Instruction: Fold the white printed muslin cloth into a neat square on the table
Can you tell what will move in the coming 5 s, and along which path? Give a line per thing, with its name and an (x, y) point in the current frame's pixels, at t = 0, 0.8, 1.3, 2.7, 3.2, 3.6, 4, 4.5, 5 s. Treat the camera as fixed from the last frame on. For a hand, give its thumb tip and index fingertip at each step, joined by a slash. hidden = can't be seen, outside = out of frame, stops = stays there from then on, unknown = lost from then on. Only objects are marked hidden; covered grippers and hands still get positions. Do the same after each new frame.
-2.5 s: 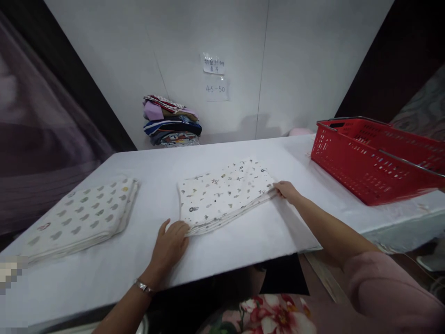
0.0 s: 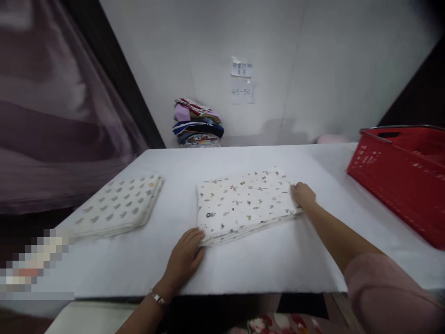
left hand: (200, 249)/(206, 238) (221, 204)/(212, 197) (221, 193)/(211, 185) (229, 218)/(223, 207) (238, 236)/(237, 229) (240, 235)/(239, 227) (240, 233)/(239, 229) (239, 232)/(238, 230) (240, 235)/(240, 233)
right hand: (293, 186)/(296, 189) (269, 186)/(271, 179) (267, 178)/(269, 172) (278, 201)/(278, 193) (278, 222)/(271, 215) (269, 225)/(261, 218) (268, 224)/(261, 217) (270, 222)/(263, 215) (272, 224)/(265, 219)

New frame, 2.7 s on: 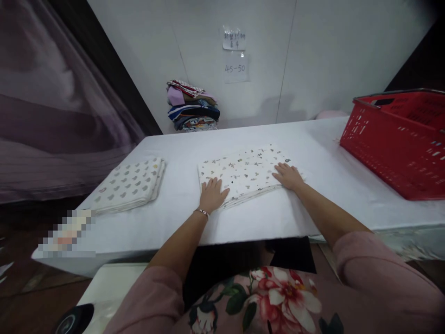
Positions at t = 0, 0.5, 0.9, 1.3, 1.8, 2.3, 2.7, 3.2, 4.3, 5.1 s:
left hand: (228, 190)/(222, 181) (236, 202)/(236, 198) (238, 202)/(237, 196) (238, 201)/(237, 198) (237, 200)/(236, 199) (238, 202)/(238, 201) (238, 203)/(238, 203) (243, 206)/(242, 200) stops
right hand: (273, 173)/(273, 168) (272, 190)/(266, 185) (264, 193)/(256, 188) (263, 192)/(257, 187) (264, 191)/(258, 186) (267, 193)/(260, 188) (267, 193)/(260, 190) (266, 194)/(260, 190) (300, 174)/(303, 178) (297, 175)/(302, 178)

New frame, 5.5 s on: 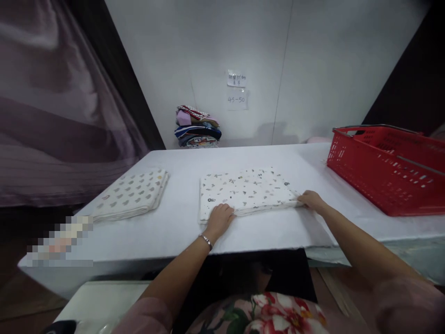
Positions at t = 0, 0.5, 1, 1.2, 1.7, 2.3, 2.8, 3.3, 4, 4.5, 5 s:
white printed muslin cloth: (248, 191) (249, 196) (246, 197) (245, 197) (245, 199) (243, 200) (247, 199) stops
left hand: (233, 215)/(233, 214) (223, 203)/(222, 203) (222, 204)/(217, 198) (236, 188)/(230, 182) (233, 182)/(225, 176) (221, 183)/(214, 178) (221, 183)/(214, 178) (228, 202)/(224, 193) (238, 213)/(236, 203) (244, 221)/(246, 215) (246, 220)/(246, 215)
right hand: (298, 199)/(300, 201) (295, 205)/(294, 201) (269, 197)/(270, 190) (252, 190)/(254, 181) (245, 182)/(250, 176) (245, 181)/(248, 176) (276, 178)/(280, 174) (269, 201)/(267, 193) (264, 210)/(260, 202) (263, 218)/(256, 214) (262, 220)/(256, 214)

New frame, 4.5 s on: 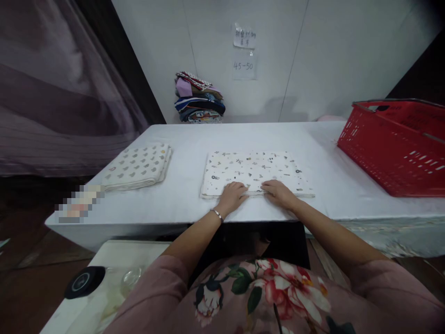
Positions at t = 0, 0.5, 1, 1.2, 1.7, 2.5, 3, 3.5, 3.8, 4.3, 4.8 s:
left hand: (247, 195)/(249, 190) (249, 194)/(249, 190) (249, 197)/(248, 195) (241, 196)/(243, 196) (196, 191)/(198, 193) (204, 192)/(201, 199) (205, 190)/(201, 194) (200, 202)/(205, 193) (203, 198)/(207, 194) (202, 197)/(206, 193) (200, 195)/(204, 194)

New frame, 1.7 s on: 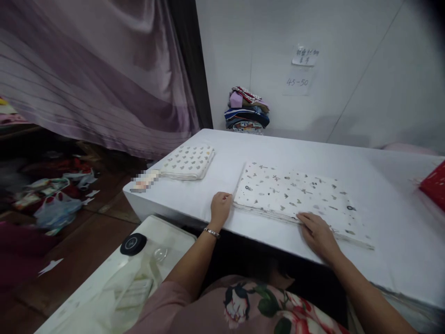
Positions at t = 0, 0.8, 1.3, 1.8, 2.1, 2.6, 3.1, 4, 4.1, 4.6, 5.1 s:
left hand: (229, 196)/(231, 198) (236, 198)/(233, 204) (238, 197)/(233, 200) (231, 207)/(237, 200) (235, 204)/(239, 201) (234, 203)/(238, 200) stops

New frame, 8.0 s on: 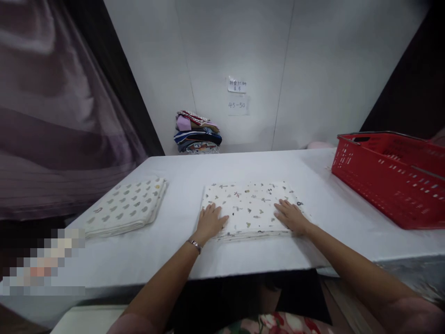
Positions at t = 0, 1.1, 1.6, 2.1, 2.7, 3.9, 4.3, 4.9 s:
white printed muslin cloth: (250, 209) (250, 212) (250, 210) (251, 208) (251, 207) (253, 210) (254, 210) (254, 192)
left hand: (227, 216)/(221, 208) (224, 194)/(216, 188) (224, 195)/(218, 188) (243, 192)/(240, 186) (237, 202)/(233, 194) (215, 193)/(210, 195) (213, 190)/(211, 192) (217, 193)/(211, 187)
right hand: (276, 213)/(274, 206) (279, 189)/(284, 183) (274, 190)/(275, 184) (244, 192)/(246, 185) (265, 202)/(264, 194) (286, 187)/(291, 187) (287, 188)/(291, 188) (294, 190)/(299, 185)

